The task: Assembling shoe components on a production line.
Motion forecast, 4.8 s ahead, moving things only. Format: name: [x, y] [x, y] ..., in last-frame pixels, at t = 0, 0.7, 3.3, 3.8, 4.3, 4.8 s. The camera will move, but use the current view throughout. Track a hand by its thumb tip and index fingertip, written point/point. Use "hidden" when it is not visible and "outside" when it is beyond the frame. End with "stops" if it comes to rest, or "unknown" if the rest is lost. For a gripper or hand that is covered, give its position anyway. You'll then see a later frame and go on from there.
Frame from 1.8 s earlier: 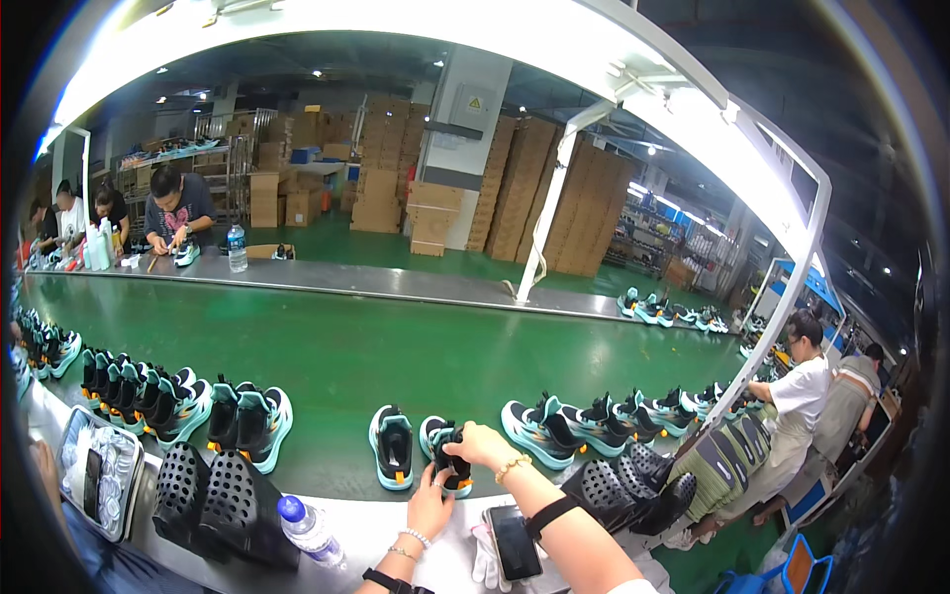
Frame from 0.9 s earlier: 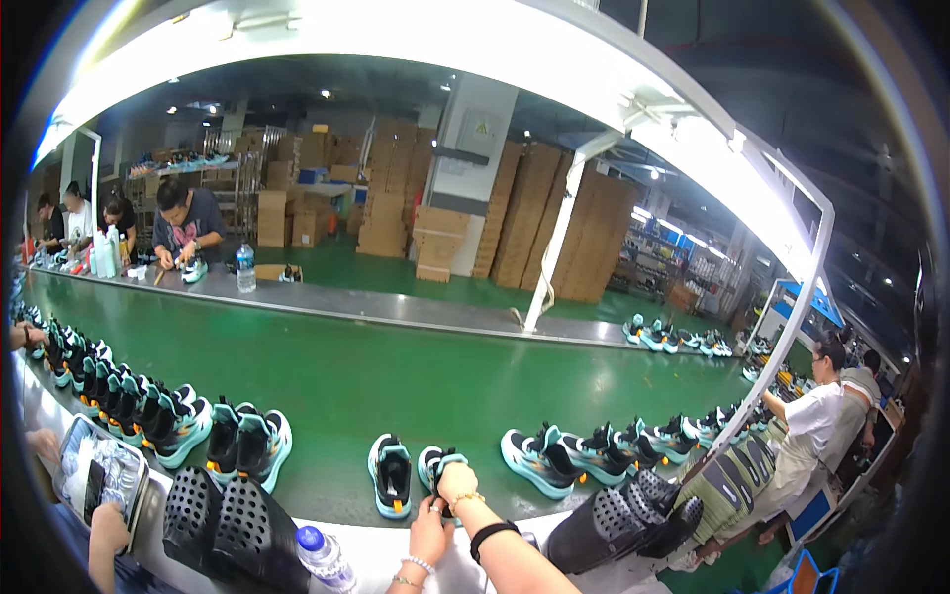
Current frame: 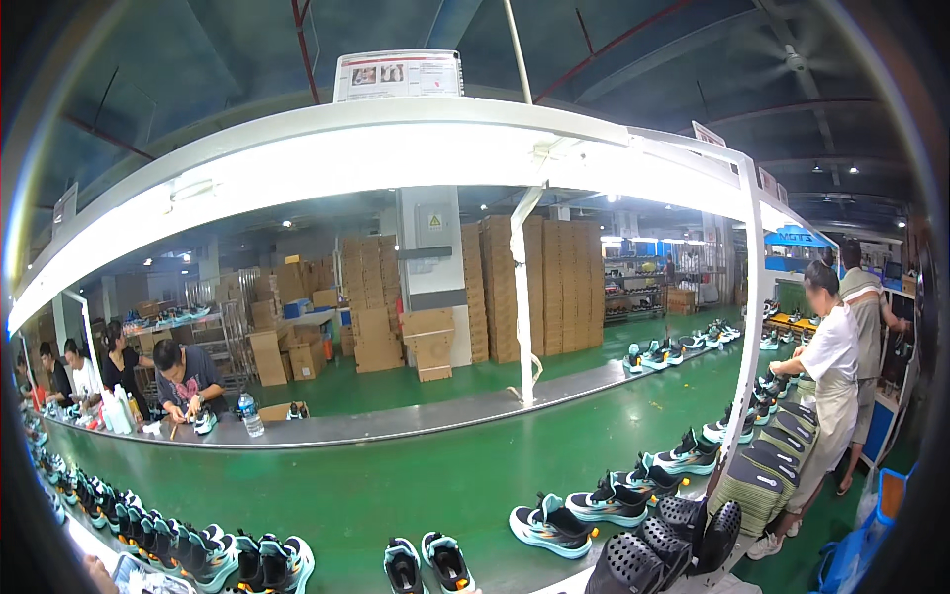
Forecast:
black and teal sneaker: [552, 527] [552, 527] [552, 527] [552, 527] [514, 543] [506, 546]
right hand: outside outside outside outside [685, 557]/[682, 554] [645, 561]/[678, 554]

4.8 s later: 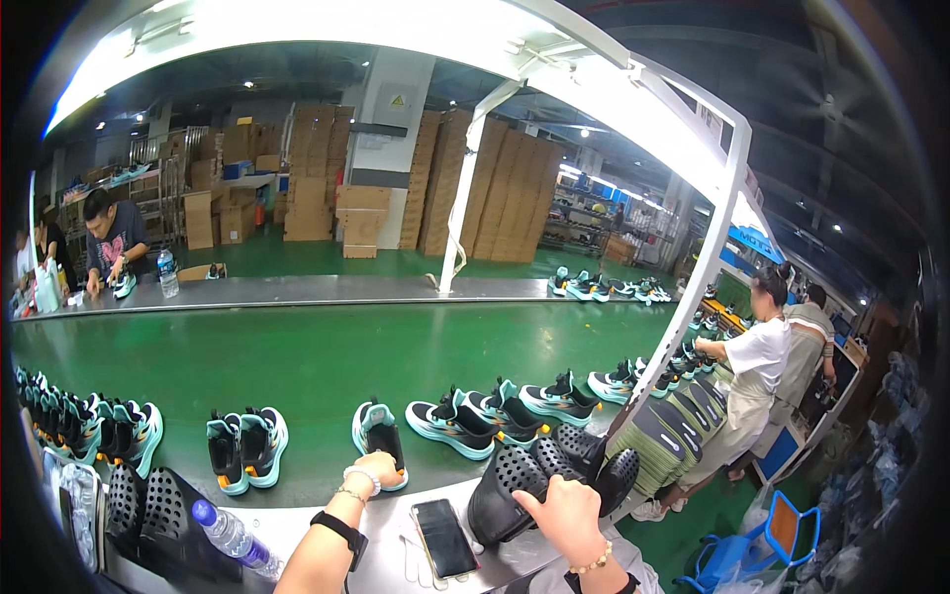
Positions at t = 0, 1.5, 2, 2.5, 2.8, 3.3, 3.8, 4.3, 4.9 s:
black and teal sneaker: [378, 441] [365, 450] [359, 442] [330, 446] stops
black and teal sneaker: [450, 425] [450, 425] [450, 425] [450, 425] [463, 427] [447, 437] [413, 443] [389, 448] [354, 443]
black perforated shoe insert: hidden [560, 468] [560, 468] [555, 465] [555, 465] [554, 465] [557, 469] [561, 463] [388, 451]
left hand: [401, 479]/[389, 474] [388, 494]/[377, 478] [378, 474]/[363, 447] [433, 461]/[430, 434] [430, 451]/[426, 426] [435, 460]/[415, 444] [405, 474]/[397, 457] [407, 480]/[386, 475] [396, 494]/[384, 470]
right hand: [518, 494]/[556, 496] [362, 450]/[370, 452] [440, 509]/[434, 489] [558, 483]/[571, 467] [552, 484]/[570, 467] [550, 485]/[571, 466] [552, 489]/[574, 470] [554, 491]/[585, 464] [401, 467]/[421, 444]

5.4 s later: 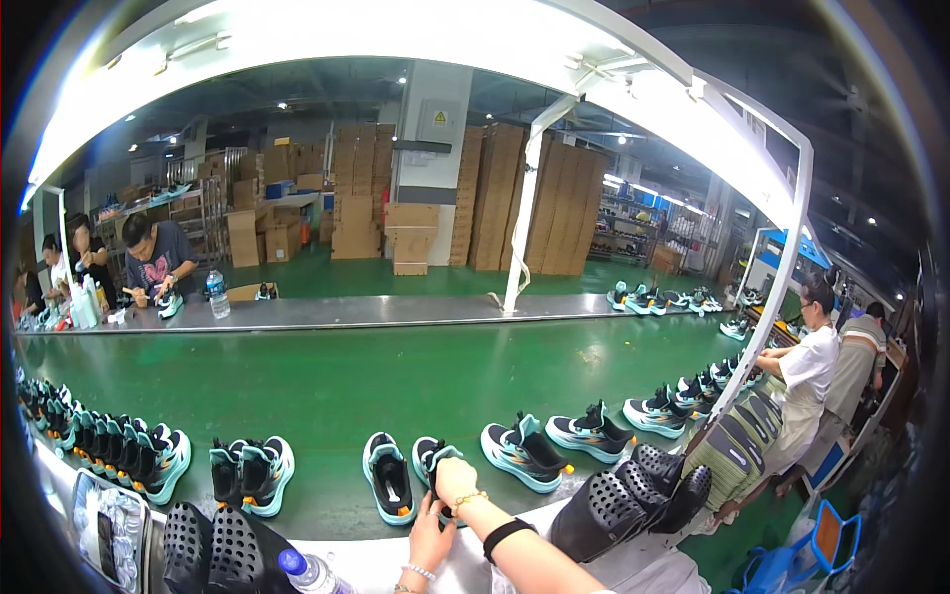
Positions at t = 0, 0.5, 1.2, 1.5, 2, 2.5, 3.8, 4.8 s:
black and teal sneaker: [435, 468] [421, 475] [412, 481] [413, 481] [400, 481] [387, 476] [372, 476] [356, 475]
left hand: [454, 521]/[445, 502] [435, 518]/[422, 504] [423, 514]/[403, 492] [422, 514]/[408, 490] [410, 509]/[385, 490] [400, 505]/[376, 488] [389, 502]/[364, 490] [383, 508]/[385, 501]
right hand: [439, 474]/[443, 475] [436, 504]/[435, 499] outside stops

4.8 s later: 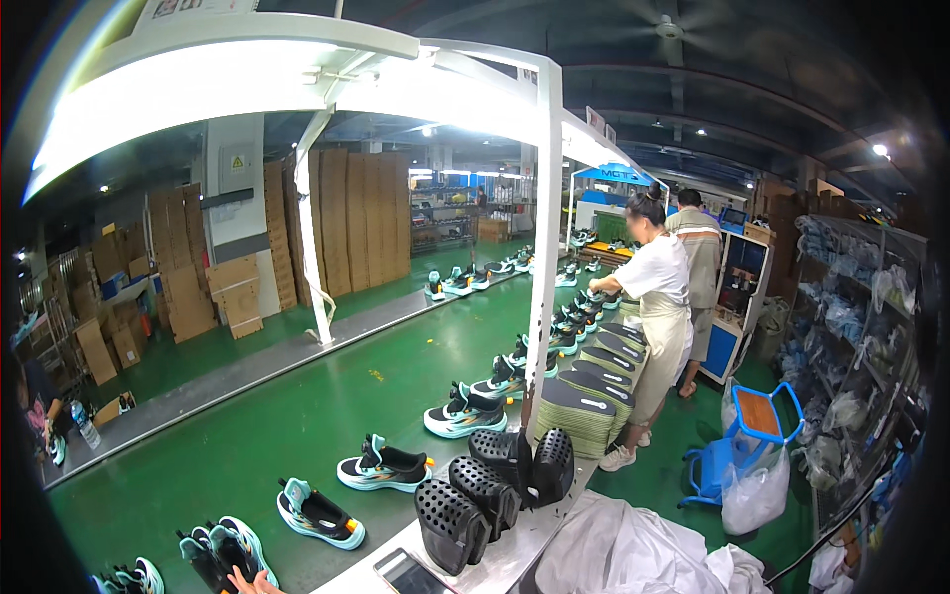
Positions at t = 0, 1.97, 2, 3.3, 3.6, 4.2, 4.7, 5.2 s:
black and teal sneaker: [243, 554] [200, 572] stops
black and teal sneaker: [319, 514] [329, 514] [327, 515] [319, 520] [316, 524] [307, 530] [300, 525] [292, 528]
black perforated shoe insert: [482, 486] [482, 486] [482, 486] [482, 486] [482, 486] [385, 483] hidden hidden
left hand: [258, 578]/[261, 571] [347, 516]/[339, 514] [345, 517]/[338, 515] [344, 533]/[341, 537] [336, 537]/[331, 540] [350, 556]/[327, 540] [341, 565]/[320, 547] [327, 568]/[312, 553]
right hand: outside [465, 584]/[461, 591] [465, 585]/[461, 592] [470, 580]/[467, 585] [479, 521]/[482, 516] [395, 517]/[425, 484] [301, 527]/[314, 525] [295, 535]/[306, 534]

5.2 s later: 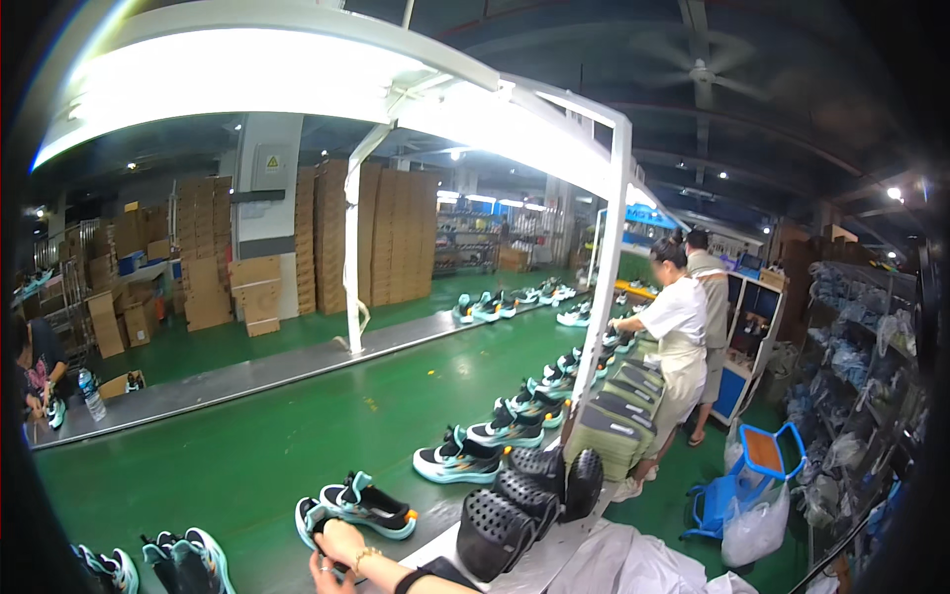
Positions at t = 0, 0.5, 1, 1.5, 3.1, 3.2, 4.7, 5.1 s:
black and teal sneaker: [316, 527] [322, 536] [313, 533] [275, 543] stops
black and teal sneaker: [367, 506] [367, 506] [367, 506] [340, 519] [325, 527] [323, 529] [297, 532] [289, 536]
black perforated shoe insert: [525, 496] [518, 489] [510, 493] [512, 491] [336, 528] [332, 529] hidden hidden
left hand: [349, 570]/[334, 554] [342, 570]/[323, 550] [332, 558]/[311, 529] [373, 537]/[354, 528] [358, 565]/[339, 548] [359, 565]/[340, 549] [332, 573]/[307, 555] [324, 578]/[301, 561]
right hand: [319, 534]/[329, 535] [516, 498]/[517, 482] [516, 504]/[532, 491] [519, 507]/[534, 492] [336, 533]/[357, 513] [327, 531]/[351, 515] [304, 537]/[305, 532] [275, 533]/[276, 525]

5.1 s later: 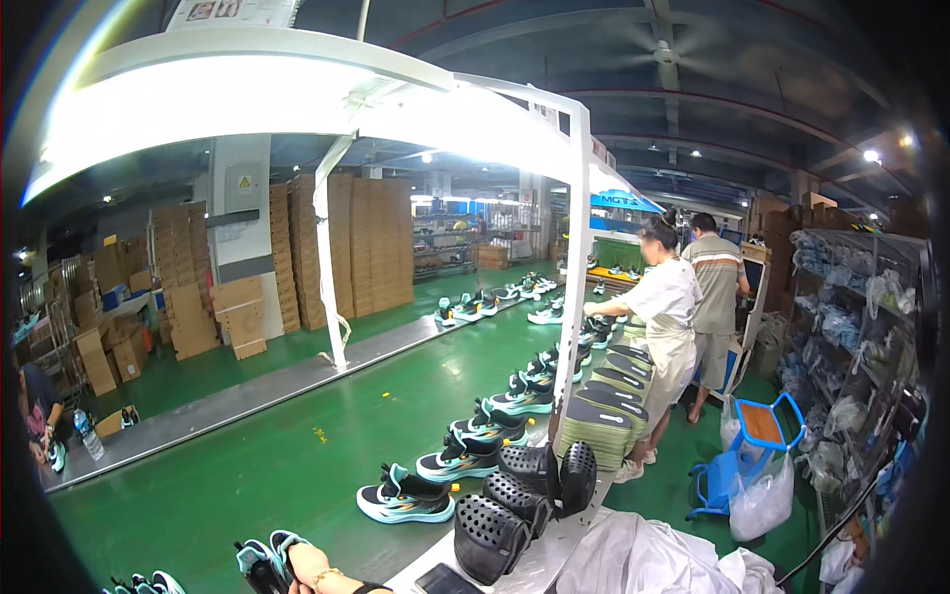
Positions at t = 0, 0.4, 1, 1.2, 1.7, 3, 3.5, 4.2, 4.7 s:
black and teal sneaker: [260, 569] [260, 569] [243, 570] stops
black and teal sneaker: [292, 557] [287, 560] [275, 562] stops
left hand: outside/[307, 580] outside/[278, 580] outside/[268, 590] outside/[264, 588] outside outside/[314, 589] outside/[320, 593] stops
right hand: [279, 555]/[279, 547] outside outside outside outside stops

